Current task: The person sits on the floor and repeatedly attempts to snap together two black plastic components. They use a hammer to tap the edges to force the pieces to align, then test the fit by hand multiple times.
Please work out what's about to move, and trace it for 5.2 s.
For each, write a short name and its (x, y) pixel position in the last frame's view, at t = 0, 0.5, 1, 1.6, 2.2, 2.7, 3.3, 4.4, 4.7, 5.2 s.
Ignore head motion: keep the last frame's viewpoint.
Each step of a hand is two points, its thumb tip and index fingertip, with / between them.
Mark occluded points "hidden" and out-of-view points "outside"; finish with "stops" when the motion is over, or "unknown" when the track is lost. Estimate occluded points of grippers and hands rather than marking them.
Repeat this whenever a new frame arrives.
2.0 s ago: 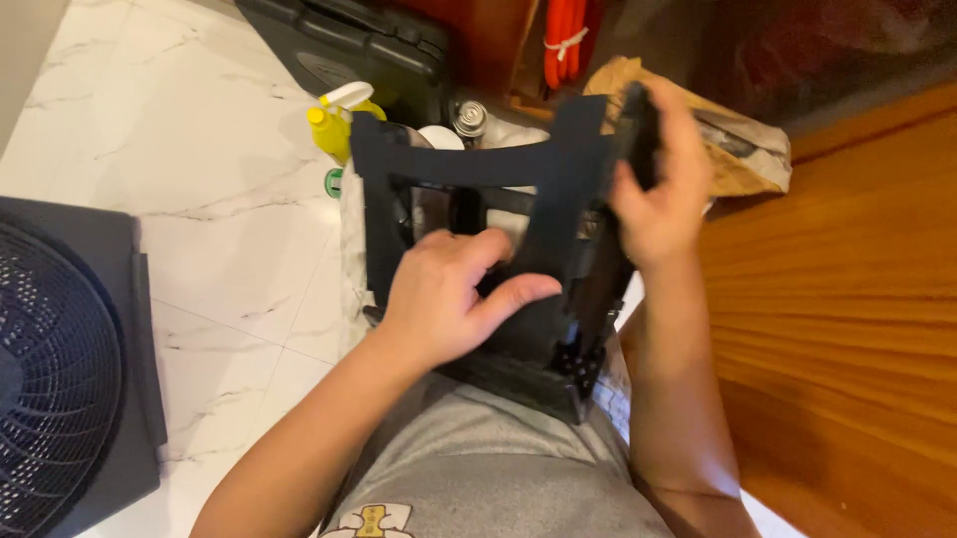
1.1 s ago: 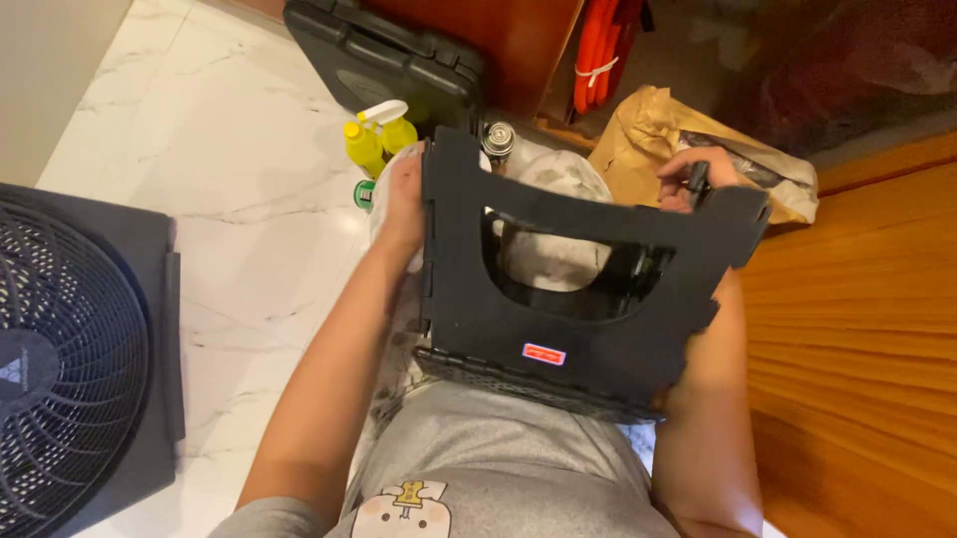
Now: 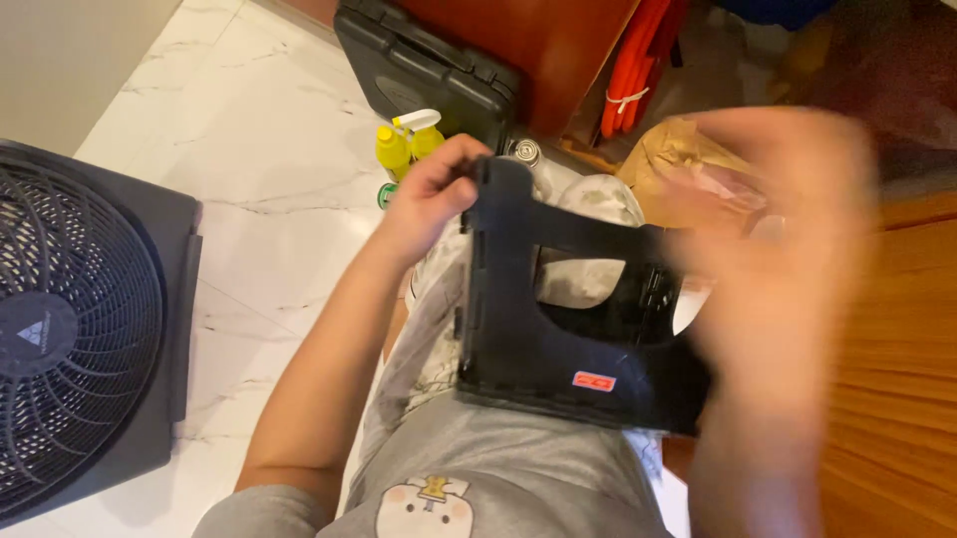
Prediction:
black plastic folding step stool: (583, 299) (585, 286) (578, 268) (573, 260) (561, 249) (558, 227) (579, 223) (622, 253) (614, 256) (553, 257)
left hand: (468, 184)/(483, 175) (509, 267)/(512, 183) (546, 284)/(484, 200) (537, 296)/(495, 219) (548, 288)/(494, 236) (546, 290)/(503, 239) (486, 262)/(500, 240) (585, 221)/(526, 207) (571, 222)/(529, 191) (525, 215)/(513, 192)
right hand: (682, 192)/(711, 151) (533, 103)/(551, 167) (513, 123)/(540, 170) (508, 139)/(538, 189) (506, 136)/(543, 183) (495, 158)/(536, 192) (511, 126)/(549, 174) (714, 14)/(734, 88) (705, 20)/(712, 89) (610, 36)/(620, 96)

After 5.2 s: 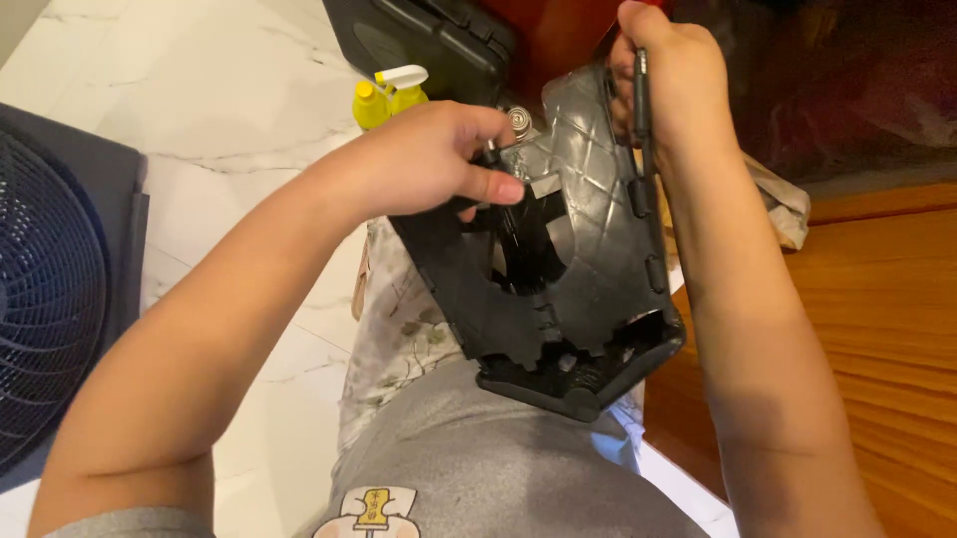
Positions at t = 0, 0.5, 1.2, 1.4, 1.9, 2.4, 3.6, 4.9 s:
black plastic folding step stool: (546, 247) (532, 273) (513, 289) (510, 268) (493, 195) (486, 181) (529, 182) (542, 169)
left hand: (520, 199)/(507, 171) (494, 227)/(497, 183) (555, 217)/(531, 191) (553, 240)/(521, 174) (510, 193)/(449, 147) (534, 194)/(461, 147) (487, 254)/(490, 184) (540, 247)/(549, 202)
right hand: outside/(634, 71) (613, 24)/(602, 112) (583, 72)/(586, 158) (558, 44)/(571, 128) (475, 6)/(506, 84) outside/(517, 82) (636, 128)/(579, 201) (709, 113)/(648, 151)

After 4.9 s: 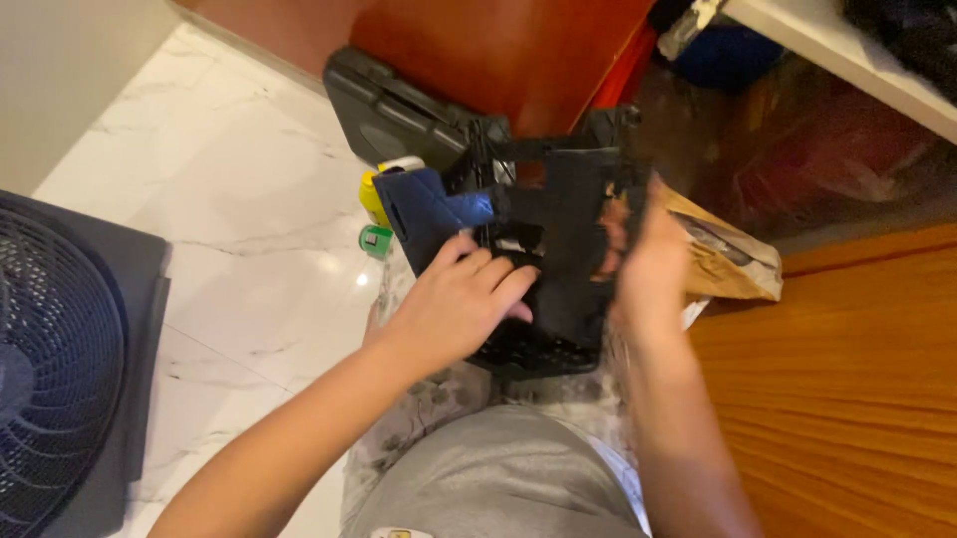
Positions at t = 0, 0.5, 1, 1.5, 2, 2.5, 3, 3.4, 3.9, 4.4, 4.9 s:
black plastic folding step stool: (523, 244) (513, 258) (500, 255) (518, 243) (542, 196) (490, 231) (567, 217) (549, 249) (521, 249) (492, 260) (497, 259)
left hand: (526, 312)/(530, 273) (580, 268)/(525, 245) (521, 337)/(499, 321) (532, 313)/(511, 302) (529, 336)/(527, 315) (475, 408)/(464, 379) (526, 181)/(539, 190) (476, 197)/(452, 204) (479, 226)/(485, 221) (475, 215)/(478, 230) (491, 241)/(494, 242)
right hand: (664, 187)/(617, 221) (649, 202)/(608, 251) (598, 208)/(574, 274) (603, 171)/(575, 243) (598, 314)/(570, 337) (641, 251)/(596, 237) (585, 180)/(567, 218) (547, 207)/(536, 242) (514, 211)/(504, 242) (519, 234)/(514, 262) (518, 234)/(517, 263)

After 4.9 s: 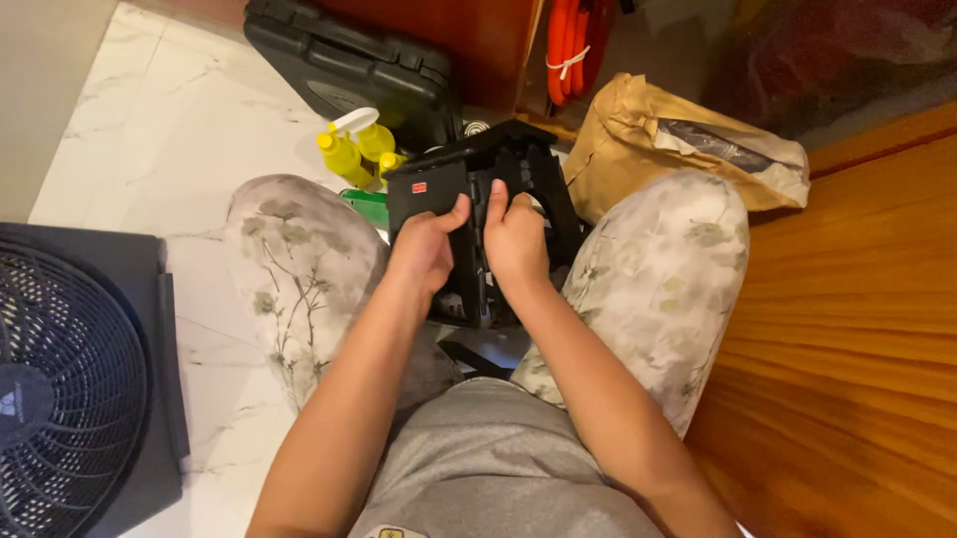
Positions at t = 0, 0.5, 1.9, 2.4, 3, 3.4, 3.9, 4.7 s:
black plastic folding step stool: (481, 217) (476, 217) (471, 206) (486, 199) (490, 202) (480, 202) (484, 177) (497, 182)
left hand: (468, 199)/(474, 198) (483, 191)/(475, 199) (494, 221)/(463, 231) (499, 221)/(468, 221) (501, 222)/(475, 222) (508, 241)/(468, 224) (540, 260)/(494, 209) (540, 267)/(500, 212)
right hand: (498, 184)/(508, 215) (490, 186)/(520, 226) (528, 169)/(522, 198) (495, 219)/(523, 205) (496, 235)/(516, 188) (494, 217)/(516, 183) (521, 236)/(543, 193) (526, 220)/(547, 184)

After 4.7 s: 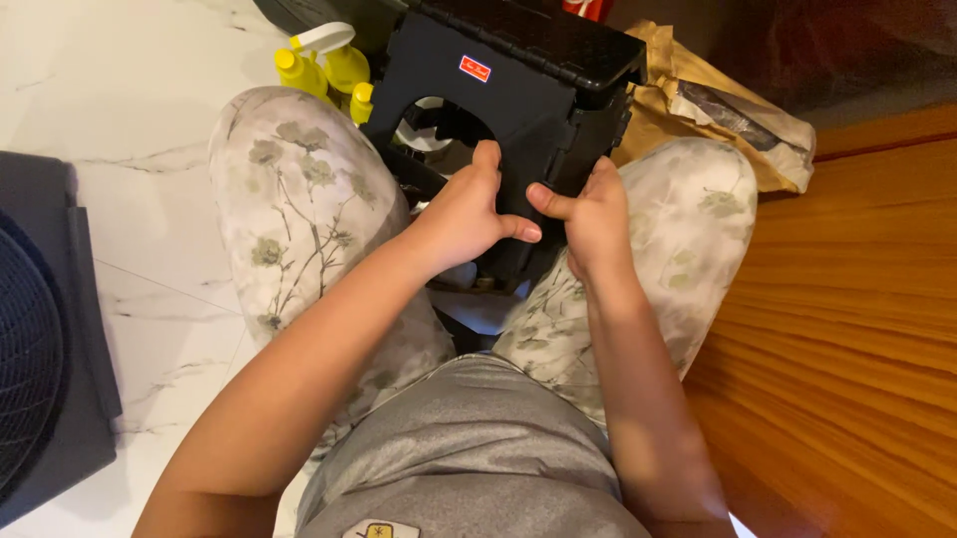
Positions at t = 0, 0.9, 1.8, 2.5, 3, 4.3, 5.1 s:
black plastic folding step stool: (501, 134) (479, 118) (482, 119) (499, 114) (506, 108) (476, 158) (538, 123)
left hand: (538, 239)/(499, 171) (528, 202)/(482, 144) (527, 199)/(466, 139) (530, 190)/(475, 172) (535, 176)/(480, 159) (490, 160)/(473, 180) (319, 96)/(326, 95)
right hand: (532, 185)/(556, 144) (585, 160)/(534, 179) (537, 205)/(549, 183) (523, 206)/(551, 169) (528, 193)/(559, 166) (552, 142)/(550, 138) (674, 182)/(643, 127)

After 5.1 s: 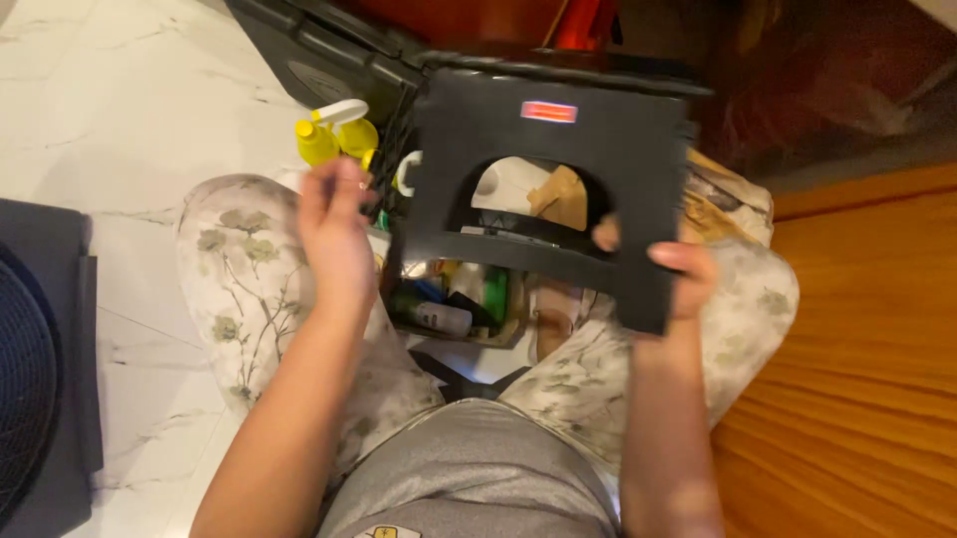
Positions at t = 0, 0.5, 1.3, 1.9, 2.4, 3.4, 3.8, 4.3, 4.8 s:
black plastic folding step stool: (538, 194) (529, 199) (489, 218) (514, 216) (481, 242) (477, 250) (482, 243) (477, 252) (468, 251)
left hand: (356, 165)/(358, 163) (427, 221)/(403, 252) (486, 249)/(480, 233) (455, 236)/(421, 213) (472, 227)/(458, 189) (514, 248)/(476, 196) (487, 236)/(445, 220) (508, 299)/(475, 280) (512, 291)/(481, 265)
right hand: (653, 248)/(626, 202) (656, 247)/(624, 199) (555, 229)/(537, 238) (551, 232)/(549, 244) (521, 250)/(511, 247) (538, 205)/(510, 245) (548, 204)/(533, 239) (558, 204)/(536, 255) (560, 211)/(541, 223)

